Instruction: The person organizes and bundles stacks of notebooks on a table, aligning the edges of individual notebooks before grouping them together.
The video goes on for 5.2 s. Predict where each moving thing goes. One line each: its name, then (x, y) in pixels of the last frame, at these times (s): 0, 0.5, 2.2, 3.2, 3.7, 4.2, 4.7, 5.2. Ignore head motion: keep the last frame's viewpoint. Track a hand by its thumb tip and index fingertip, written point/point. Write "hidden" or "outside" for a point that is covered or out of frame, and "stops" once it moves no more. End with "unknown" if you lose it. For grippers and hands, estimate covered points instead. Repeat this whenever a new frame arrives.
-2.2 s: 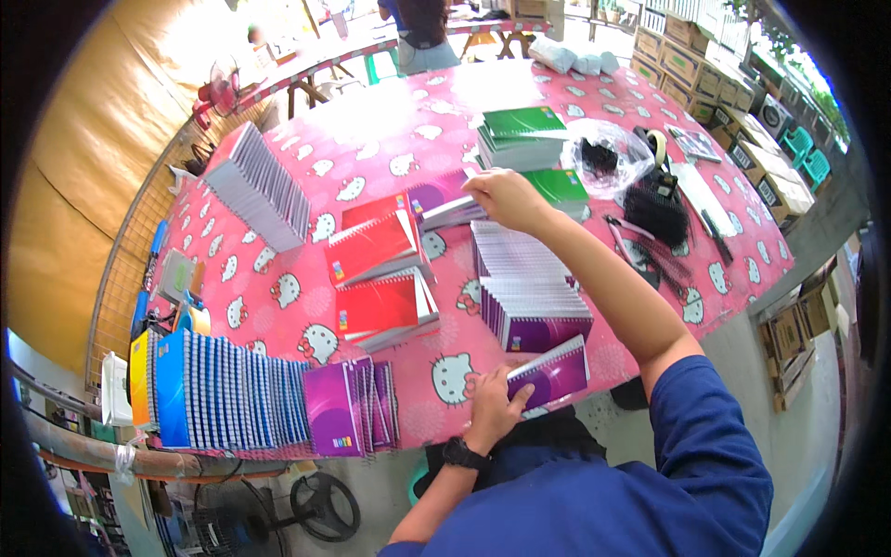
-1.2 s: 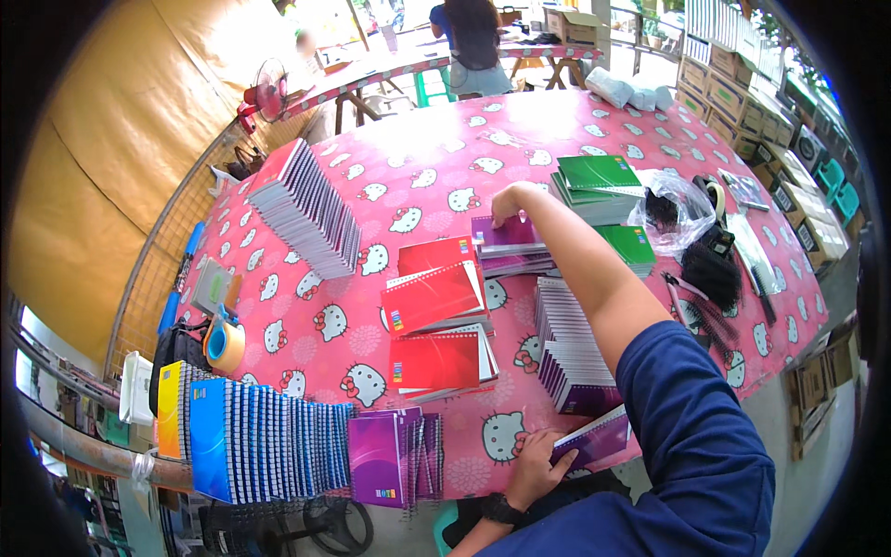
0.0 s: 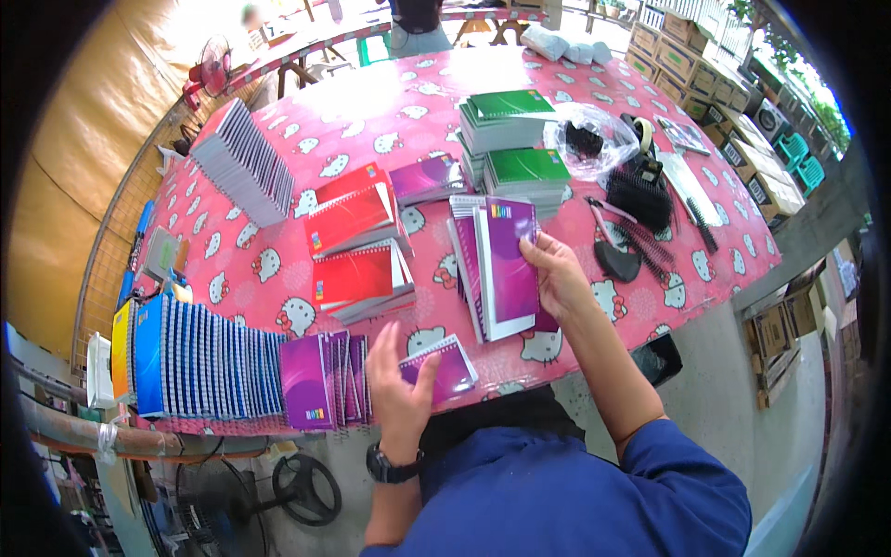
purple notebook: (443, 370) (443, 370) (443, 370) (443, 370) (443, 370) (443, 370) (463, 400) (462, 352)
bunch of purple notebooks: (501, 267) (486, 317) (510, 308) hidden hidden hidden hidden hidden
row of unbound purple notebooks: (466, 223) (466, 223) (466, 223) (491, 249) stops
left hand: (436, 355)/(398, 324) (436, 333)/(432, 315) (493, 335)/(461, 286) (477, 310)/(432, 263) (477, 313)/(436, 270) (413, 392)/(387, 364) (450, 414)/(426, 376) (442, 367)/(411, 337)
right hand: (524, 241)/(514, 234) (536, 299)/(528, 288) (548, 338)/(584, 281) (497, 317)/(533, 251) (500, 320)/(537, 258) (497, 347)/(497, 308) (481, 397)/(466, 360) (488, 353)/(490, 338)

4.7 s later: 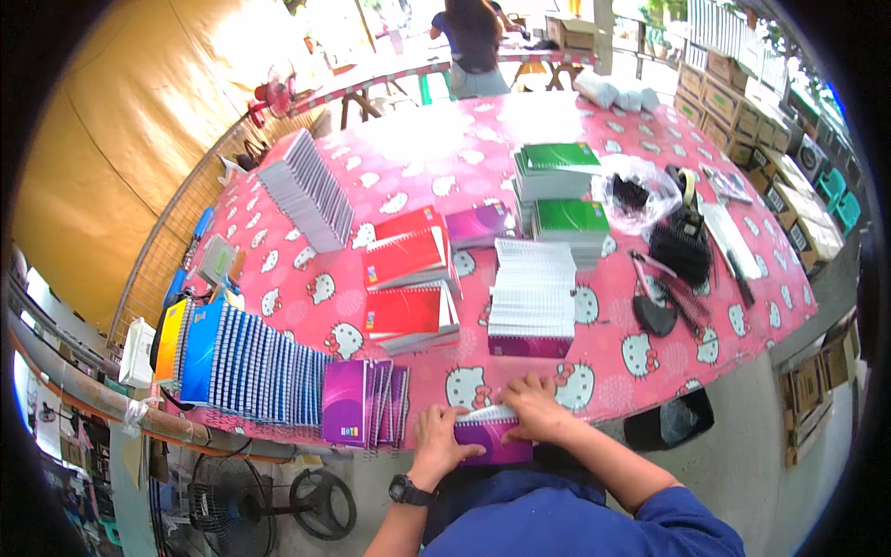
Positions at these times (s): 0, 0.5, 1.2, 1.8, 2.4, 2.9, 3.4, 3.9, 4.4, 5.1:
purple notebook: (493, 437) (508, 394) (546, 397) (514, 397) (508, 402) (513, 392) (499, 393) (505, 397) (479, 412) (489, 411)
black rubber pad: (654, 316) (654, 316) (654, 316) (654, 316) (654, 316) (654, 316) (654, 316) (654, 316) (651, 311) (558, 401)
black spiral coil: hidden hidden hidden hidden (677, 306) (552, 392) (555, 402) (545, 415) (567, 429) (559, 429)
left hand: (478, 450)/(461, 411) (478, 404)/(452, 373) (498, 409)/(510, 398) (500, 410)/(512, 400) (524, 411)/(525, 399) (524, 411)/(528, 395) (523, 412)/(525, 399) (535, 418)/(535, 407) (539, 430)/(532, 419) (520, 431)/(515, 421)
right hand: (511, 437)/(501, 400) (522, 395)/(526, 382) (648, 318)/(656, 315) (663, 302)/(671, 298) (682, 283)/(685, 284) (557, 397)/(558, 373) (550, 409)/(542, 397) (545, 413)/(539, 388) (647, 323)/(661, 310) (577, 415)/(566, 394)

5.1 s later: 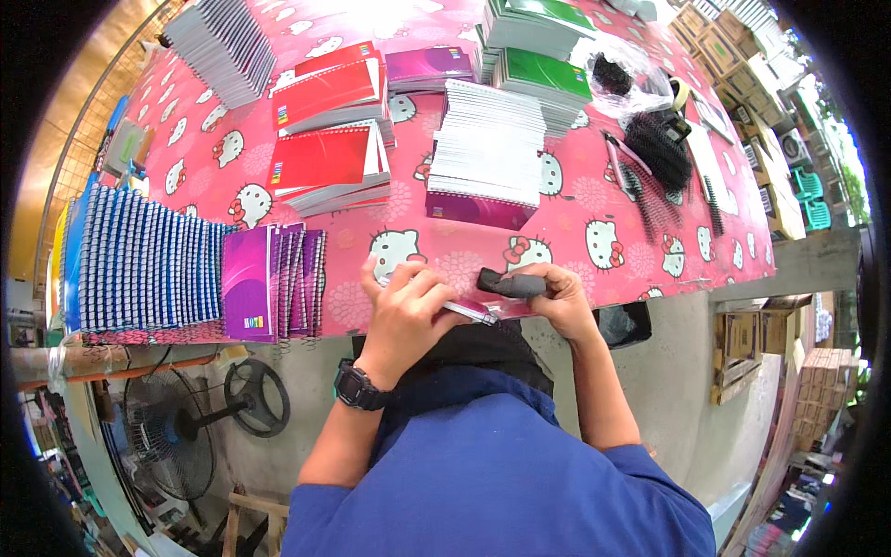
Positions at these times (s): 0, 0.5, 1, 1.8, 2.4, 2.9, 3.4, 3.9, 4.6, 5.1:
purple notebook: (443, 302) (453, 296) (453, 297) (454, 311) (447, 309) (440, 308) (434, 303) (447, 307) (453, 297) (421, 310)
black rubber pad: (511, 284) (532, 266) (534, 262) (528, 282) (512, 292) (501, 285) (479, 309) (440, 288) (441, 269) (441, 269)
black spiral coil: (512, 320) (534, 323) (523, 312) (540, 350) (540, 344) (517, 334) (507, 336) (481, 321) (460, 277) (451, 303)
left hand: (464, 317)/(459, 305) (472, 308)/(464, 292) (475, 308)/(466, 296) (480, 325)/(467, 314) (463, 323)/(450, 311) (459, 303)/(409, 248) (447, 313)/(416, 289) (449, 310)/(420, 286) (436, 289)/(428, 276) (426, 309)/(417, 296)
right hand: (531, 304)/(520, 277) (546, 286)/(539, 265) (506, 317)/(509, 300) (526, 312)/(527, 262) (525, 325)/(510, 298) (510, 304)/(500, 282) (496, 306)/(480, 285) (466, 302)/(457, 277) (452, 283)/(444, 262) (427, 313)/(438, 288)

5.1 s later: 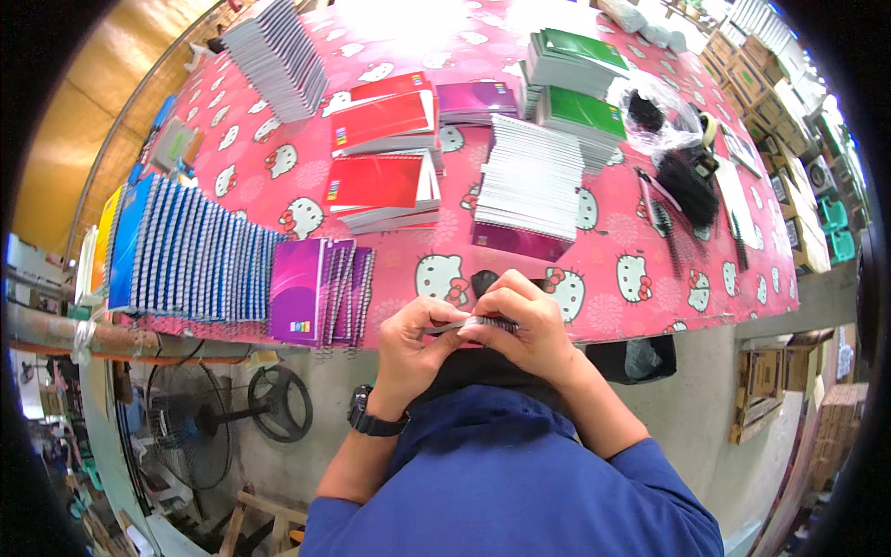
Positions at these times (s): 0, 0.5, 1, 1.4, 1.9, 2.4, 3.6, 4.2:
purple notebook: (462, 327) (387, 352) (295, 312) (295, 292) stops
black rubber pad: (484, 283) (484, 283) (493, 289) (588, 297) (627, 264) stops
black spiral coil: (490, 323) (399, 320) (323, 300) (329, 284) (325, 287) stops
purple notebook: hidden hidden hidden (517, 242) (511, 236) (478, 292) (482, 301) (486, 303)
black spiral coil: hidden hidden hidden hidden hidden hidden (670, 239) (583, 310)
left hand: (465, 329)/(457, 316) (373, 330)/(359, 320) (350, 298)/(308, 253) (342, 292)/(303, 249) (386, 278)/(372, 249) (458, 298)/(449, 281) (487, 308)/(496, 300) (498, 308)/(502, 297)
right hand: (467, 331)/(479, 309) (389, 349)/(378, 311) (488, 328)/(478, 303) (579, 310)/(573, 286) (539, 240)/(539, 219) (520, 286)/(516, 280) (654, 223)/(661, 219) (586, 310)/(581, 293)

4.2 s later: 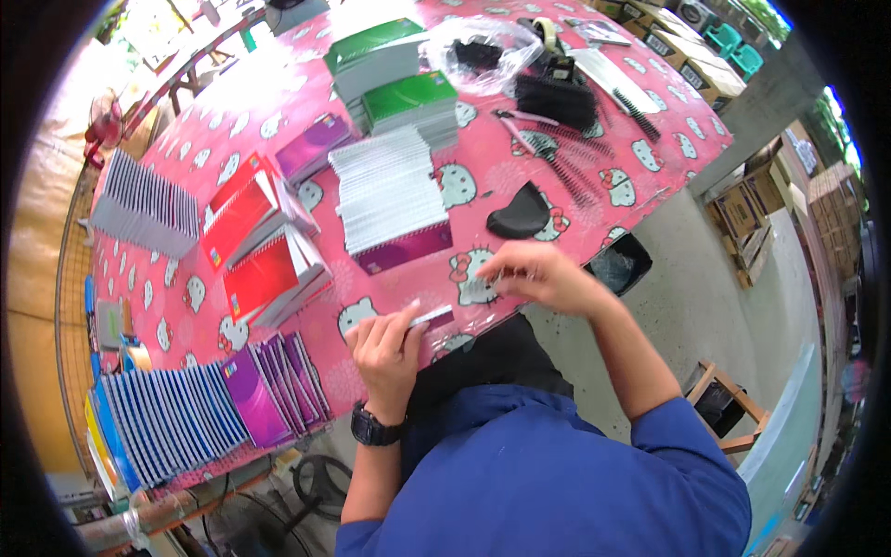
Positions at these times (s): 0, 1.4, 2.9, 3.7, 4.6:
black rubber pad: (519, 213) (513, 213) (443, 317) (411, 342) (498, 251)
purple notebook: (409, 324) (410, 342) (431, 344) (414, 342) (413, 359)
black spiral coil: (501, 280) (493, 330) (493, 345) (441, 346) (427, 350)
left hand: (422, 323)/(418, 312) (467, 338)/(455, 328) (434, 352)/(396, 340) (438, 349)/(403, 338) (422, 355)/(406, 347)
right hand: (505, 278)/(490, 266) (515, 231)/(521, 189) (467, 344)/(440, 315) (440, 360)/(405, 331) (410, 365)/(413, 343)

